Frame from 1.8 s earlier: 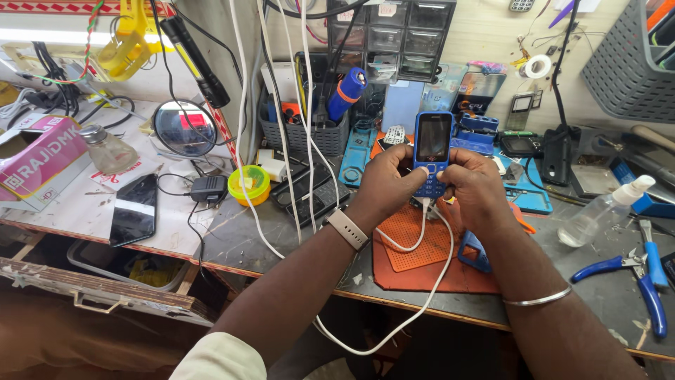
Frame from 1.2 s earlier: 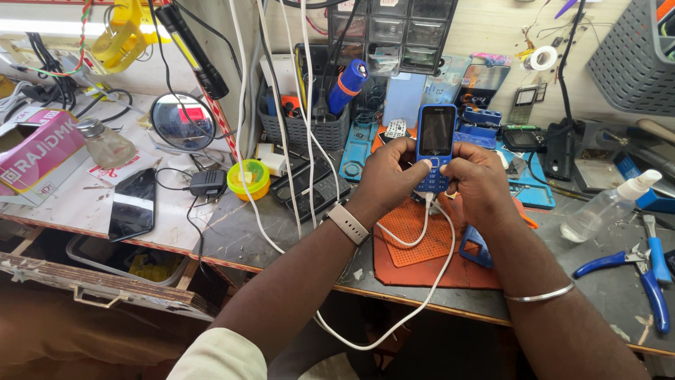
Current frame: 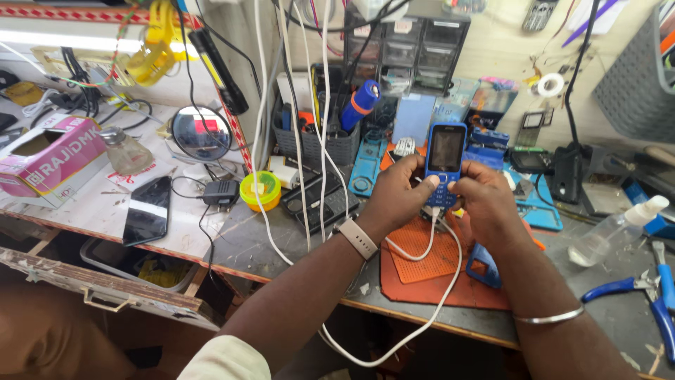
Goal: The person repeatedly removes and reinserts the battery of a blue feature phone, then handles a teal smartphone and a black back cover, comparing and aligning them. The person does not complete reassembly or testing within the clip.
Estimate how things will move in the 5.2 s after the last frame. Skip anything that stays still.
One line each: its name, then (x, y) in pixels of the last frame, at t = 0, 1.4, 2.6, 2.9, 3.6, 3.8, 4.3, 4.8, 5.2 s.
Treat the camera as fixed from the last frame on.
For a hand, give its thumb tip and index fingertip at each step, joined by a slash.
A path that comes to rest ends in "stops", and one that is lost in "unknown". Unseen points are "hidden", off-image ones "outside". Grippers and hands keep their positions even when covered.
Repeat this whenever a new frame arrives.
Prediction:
blue feature phone: (444, 165) (440, 167) (433, 174) (434, 177) (436, 180) (435, 178) (391, 158) (386, 157) (431, 172)
red phone battery: hidden hidden (433, 179) (435, 181) (447, 176) (436, 181) (398, 159) (389, 155) (430, 177)
white charging cable: (416, 259) (410, 261) (389, 260) (389, 260) (383, 260) (385, 260) (411, 251) (405, 282) (422, 273)
left hand: (436, 180)/(433, 170) (428, 174)/(435, 168) (421, 154)/(434, 195) (421, 155)/(433, 194) (420, 152)/(447, 187) (416, 149)/(448, 187) (408, 163)/(407, 160) (404, 157)/(410, 162) (416, 151)/(443, 177)
right hand: (452, 186)/(440, 174) (441, 182)/(433, 175) (432, 192)/(451, 169) (433, 189)/(451, 170) (447, 184)/(464, 158) (439, 190)/(453, 160) (410, 210)/(426, 203) (400, 238)/(424, 229) (425, 197)/(448, 169)

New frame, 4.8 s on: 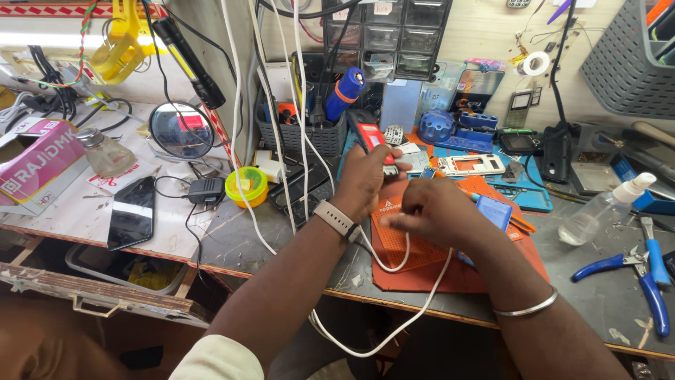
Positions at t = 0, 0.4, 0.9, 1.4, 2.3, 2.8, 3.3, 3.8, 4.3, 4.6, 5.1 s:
blue feature phone: (371, 144) (417, 157) (408, 147) (399, 130) (418, 139) (419, 139) (419, 154) (420, 167) (409, 146) (413, 152) (422, 155)
red phone battery: (374, 141) (416, 162) (445, 152) (445, 161) (445, 177) (438, 182) (450, 171) (427, 168) hidden hidden hidden
white charging cable: (392, 270) (407, 260) stops
left hand: (390, 143)/(396, 147) (401, 136)/(430, 161) (391, 127)/(429, 149) (384, 125)/(409, 123) (421, 152)/(423, 134) (423, 146)/(427, 133) (415, 145)/(402, 173) (408, 144)/(433, 161) (401, 147)/(401, 130) (412, 156)/(408, 151) (418, 160)/(412, 159)
right hand: (388, 226)/(412, 215) (411, 183)/(433, 152) (481, 136)/(487, 134) (428, 167)/(426, 158) (415, 184)/(424, 171) (409, 187)/(421, 178) (455, 160)/(455, 148) (441, 165)/(446, 149) (409, 184)/(412, 173) (428, 169)/(414, 162) (437, 168)/(419, 163)

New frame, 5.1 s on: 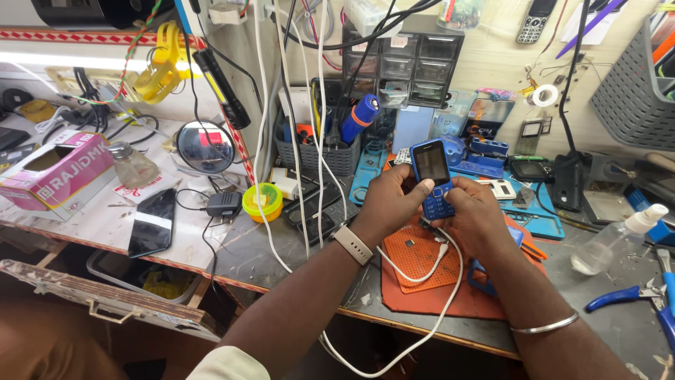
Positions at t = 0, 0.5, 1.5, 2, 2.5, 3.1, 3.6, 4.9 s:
blue feature phone: (433, 180) (437, 180) (436, 181) (436, 180) (436, 179) (437, 178) (436, 181) (458, 167)
left hand: (430, 185)/(424, 184) (430, 187)/(423, 189) (431, 187)/(425, 188) (430, 188)/(425, 188) (431, 188)/(425, 188) (432, 188)/(427, 186) (430, 190)/(425, 188) (415, 259)/(401, 238)
right hand: (447, 193)/(431, 188) (450, 191)/(434, 188) (450, 191)/(434, 188) (450, 191)/(435, 188) (452, 194)/(436, 191) (453, 192)/(437, 189) (452, 192)/(436, 189) (471, 183)/(457, 180)

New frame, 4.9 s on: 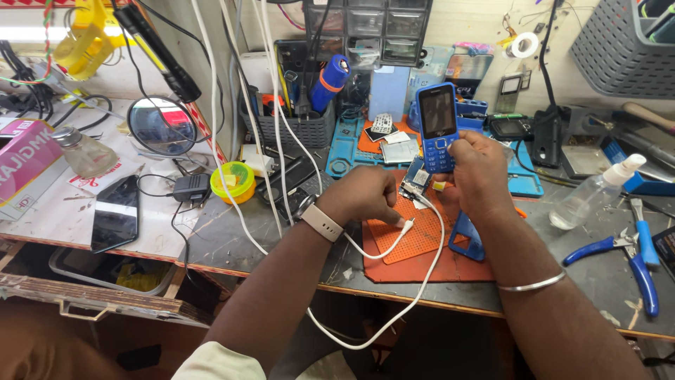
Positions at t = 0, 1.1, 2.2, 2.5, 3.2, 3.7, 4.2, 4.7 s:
blue feature phone: (438, 129) (431, 133) (418, 141) (412, 142) (399, 133) (394, 156) (403, 159) (377, 135)
red phone battery: hidden hidden hidden hidden hidden (395, 161) (405, 169) (453, 149)
left hand: (398, 229)/(383, 208) (337, 140)/(336, 135) (420, 159)/(409, 146) (415, 159)/(403, 148) (388, 130)/(400, 132) (383, 124)/(407, 152) (394, 126)/(411, 161) (349, 103)/(403, 111)
right hand: (453, 145)/(437, 142) (447, 146)/(429, 146) (433, 152)/(416, 149) (427, 155)/(414, 153) (405, 175)/(407, 138) (390, 192)/(411, 147) (404, 183)/(426, 161) (468, 126)/(460, 127)

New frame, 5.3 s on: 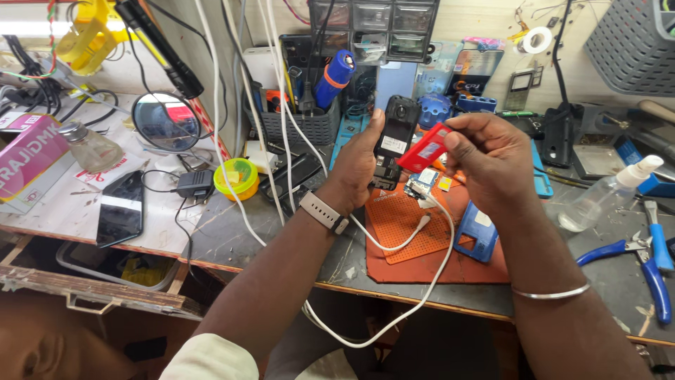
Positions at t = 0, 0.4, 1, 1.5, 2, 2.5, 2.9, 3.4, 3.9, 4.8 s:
blue feature phone: (393, 142) (401, 154) (392, 149) (392, 149) (410, 138) (413, 141) (415, 140) (416, 143) (362, 121) (374, 131)
red phone battery: (425, 149) (404, 159) (396, 155) (398, 151) hidden hidden hidden hidden hidden hidden
white charging cable: (391, 249) (391, 249) (391, 249) (391, 249) (391, 249) (391, 249) (391, 249) (391, 249) (382, 246) (368, 178)
left hand: (376, 110)/(412, 130) (384, 118)/(418, 143) (393, 121)/(415, 137) (396, 135)/(404, 133) (402, 140)/(400, 129) (407, 140)/(402, 135) (407, 140)/(402, 134) (408, 139)/(403, 134) (356, 117)/(367, 128) (371, 127)/(378, 134)
right hand: (454, 140)/(449, 130) (414, 167)/(421, 136) (396, 185)/(410, 133) (381, 206)/(397, 139) (425, 160)/(409, 150) (430, 157)/(413, 154) (431, 157)/(416, 151) (433, 158)/(414, 149) (414, 224)/(408, 201) (412, 187)/(402, 179)

